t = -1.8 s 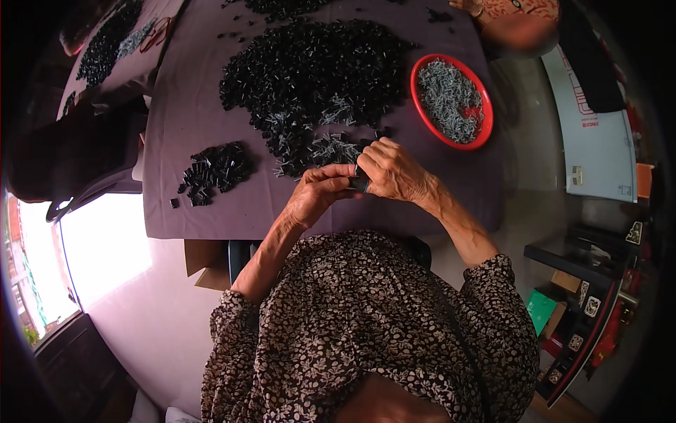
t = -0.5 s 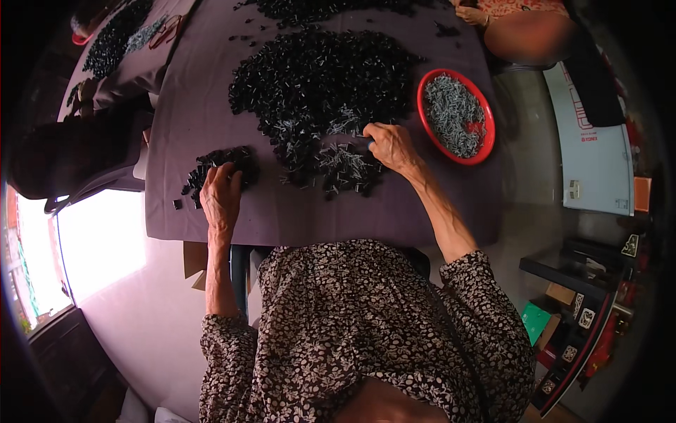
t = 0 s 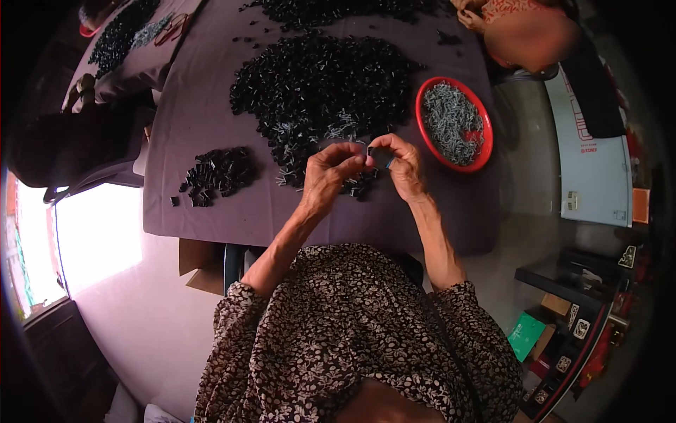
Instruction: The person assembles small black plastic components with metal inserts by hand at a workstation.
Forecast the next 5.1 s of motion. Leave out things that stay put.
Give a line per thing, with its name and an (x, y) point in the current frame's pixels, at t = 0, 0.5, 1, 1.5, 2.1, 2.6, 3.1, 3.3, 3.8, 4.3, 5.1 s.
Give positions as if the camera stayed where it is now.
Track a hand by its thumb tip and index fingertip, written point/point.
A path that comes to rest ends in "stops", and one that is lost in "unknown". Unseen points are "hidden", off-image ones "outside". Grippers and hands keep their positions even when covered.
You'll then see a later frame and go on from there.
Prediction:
small black plastic component: (369, 154) (354, 168) (350, 166) (349, 157) (357, 153) (362, 157) (352, 148) (354, 147) (361, 151) (353, 151) (355, 153)
left hand: (360, 158)/(361, 152) (349, 171)/(353, 164) (347, 168)/(353, 162) (344, 160)/(348, 152) (355, 157)/(359, 148) (357, 159)/(360, 155) (344, 147)/(353, 148) (346, 147)/(354, 149) (353, 151)/(357, 154) (348, 151)/(356, 141) (352, 156)/(359, 145)
right hand: (377, 155)/(371, 147) (365, 174)/(360, 165) (375, 147)/(370, 138) (372, 148)/(370, 143) (382, 160)/(370, 148) (380, 160)/(372, 153) (377, 154)/(362, 142) (380, 156)/(365, 141) (367, 143)/(369, 151) (378, 154)/(368, 144) (371, 154)/(367, 147)

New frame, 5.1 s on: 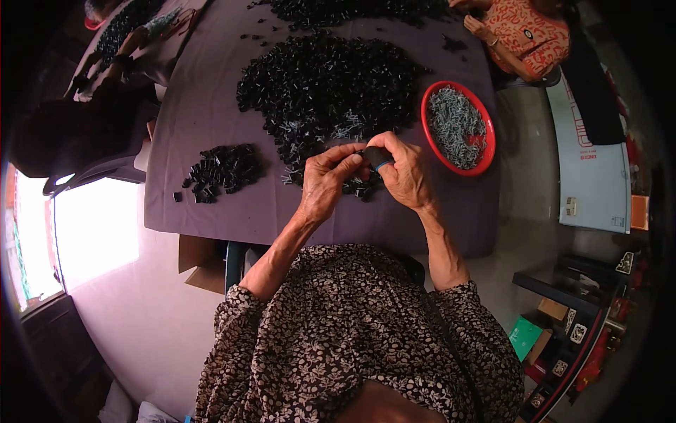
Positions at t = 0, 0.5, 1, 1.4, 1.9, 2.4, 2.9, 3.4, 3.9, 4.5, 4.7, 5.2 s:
small black plastic component: (361, 153) (362, 155) (357, 160) (350, 158) (363, 154) (364, 155) (371, 151) (375, 147) (376, 147) (374, 143) (374, 144) (369, 155)
small black plastic component: hidden hidden hidden hidden (380, 152) (371, 154) (392, 138) (382, 140) (382, 142) (378, 139) (376, 141) (370, 152)
left hand: (358, 156)/(365, 146) (360, 158)/(362, 151) (355, 164)/(356, 163) (349, 162)/(349, 159) (361, 157)/(362, 155) (359, 158)/(361, 154) (365, 155)/(369, 152) (371, 152)/(375, 150) (373, 152)/(374, 149) (373, 146)/(374, 143) (372, 146)/(374, 147) (362, 153)/(367, 157)
right hand: (377, 155)/(373, 147) (389, 161)/(374, 148) (422, 155)/(412, 135) (399, 157)/(390, 147) (392, 162)/(384, 149) (390, 168)/(377, 150) (396, 140)/(390, 131) (391, 142)/(385, 132) (391, 147)/(383, 137) (397, 148)/(381, 131) (395, 152)/(378, 133) (382, 168)/(371, 147)

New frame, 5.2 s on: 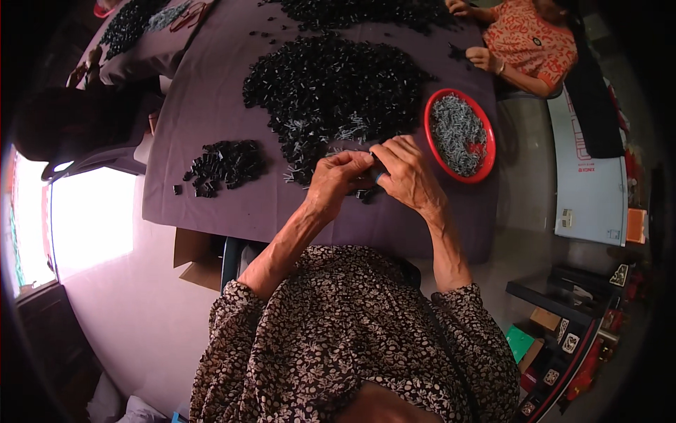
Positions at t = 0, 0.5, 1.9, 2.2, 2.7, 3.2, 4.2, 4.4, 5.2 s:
small black plastic component: hidden hidden (395, 152) (371, 166) (356, 189) (340, 173) (338, 168) (346, 175) (350, 169)
left hand: (366, 156)/(371, 160) (372, 175)/(374, 178) (270, 160)/(265, 148) (367, 176)/(367, 162) (355, 192)/(353, 190) (333, 173)/(337, 171) (332, 165)/(338, 166) (340, 171)/(347, 171) (343, 164)/(349, 168)
right hand: (385, 171)/(376, 150) (382, 189)/(382, 177) (404, 161)/(398, 149) (384, 175)/(377, 156) (377, 200)/(364, 186) (368, 150)/(363, 145) (399, 158)/(394, 149) (396, 155)/(387, 140) (377, 149)/(375, 146)

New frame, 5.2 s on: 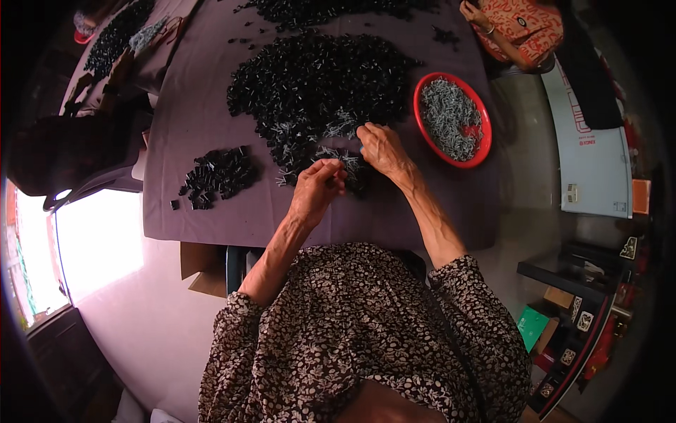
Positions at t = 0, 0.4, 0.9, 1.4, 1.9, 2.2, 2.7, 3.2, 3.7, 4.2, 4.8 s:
small black plastic component: (341, 166) (354, 160) (355, 154) (357, 155) (357, 154) (352, 152) (349, 140) (328, 123) (327, 119) (341, 134) (347, 134)
left hand: (334, 162)/(340, 166) (349, 157)/(354, 163) (345, 152)/(355, 152) (349, 153)/(358, 153) (351, 156)/(356, 154) (351, 153)/(356, 154) (342, 141)/(349, 141) (323, 128)/(327, 124) (321, 123)/(327, 120) (335, 135)/(341, 132) (341, 138)/(347, 135)
right hand: (367, 143)/(365, 139) (373, 164)/(362, 154) (378, 150)/(363, 142) (376, 150)/(365, 146) (380, 159)/(364, 146) (378, 158)/(357, 147) (381, 150)/(364, 128) (351, 150)/(334, 133) (364, 144)/(354, 126) (376, 142)/(361, 123) (392, 141)/(360, 123)

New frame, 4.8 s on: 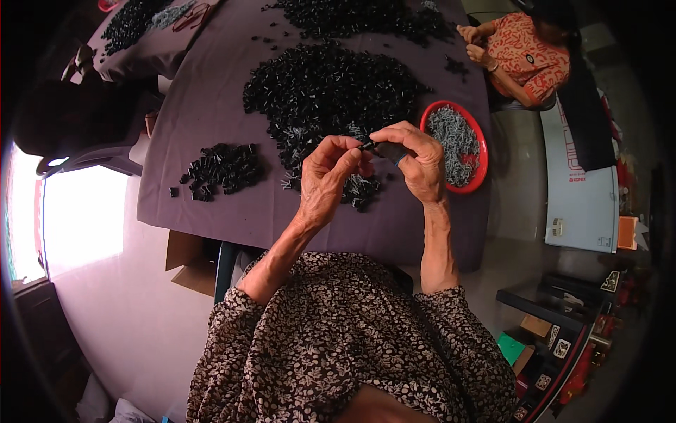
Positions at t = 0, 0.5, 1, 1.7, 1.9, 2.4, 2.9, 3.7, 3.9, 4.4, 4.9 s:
small black plastic component: hidden hidden hidden hidden hidden hidden hidden (374, 167) (362, 176) (358, 198) (333, 191)
left hand: (357, 150)/(361, 148) (358, 152)/(362, 149) (359, 151)/(363, 150) (355, 148)/(361, 153) (352, 148)/(358, 154) (358, 175)/(361, 179) (351, 202)/(353, 206) (325, 171)/(325, 161) (356, 176)/(357, 173) (354, 205)/(354, 203) (330, 190)/(331, 192)
right hand: (402, 160)/(377, 138) (404, 157)/(375, 135) (397, 161)/(368, 137) (377, 162)/(368, 137) (373, 163)/(362, 141) (371, 189)/(371, 178) (365, 215)/(366, 206) (386, 176)/(378, 162) (380, 185)/(369, 172) (379, 200)/(365, 188) (382, 158)/(370, 150)

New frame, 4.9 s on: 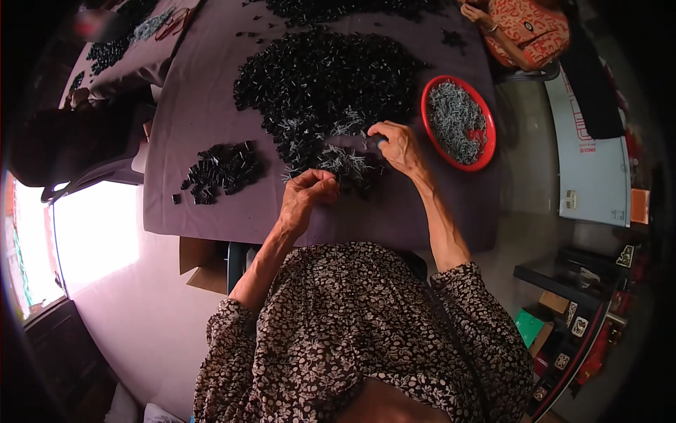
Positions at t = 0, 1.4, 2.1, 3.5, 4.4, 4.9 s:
small black plastic component: (336, 180) (363, 153) (370, 143) (363, 142) (368, 139) (374, 139)
small black plastic component: hidden hidden hidden hidden (394, 144) (381, 133)
left hand: (333, 180)/(334, 182) (362, 154)/(364, 152) (367, 148)/(368, 146) (359, 142)/(362, 137) (364, 141)/(366, 137) (369, 142)/(374, 136)
right hand: (385, 142)/(372, 134) (385, 163)/(372, 149) (383, 146)/(380, 138) (381, 147)/(379, 136) (402, 156)/(397, 142) (398, 142)/(386, 124)

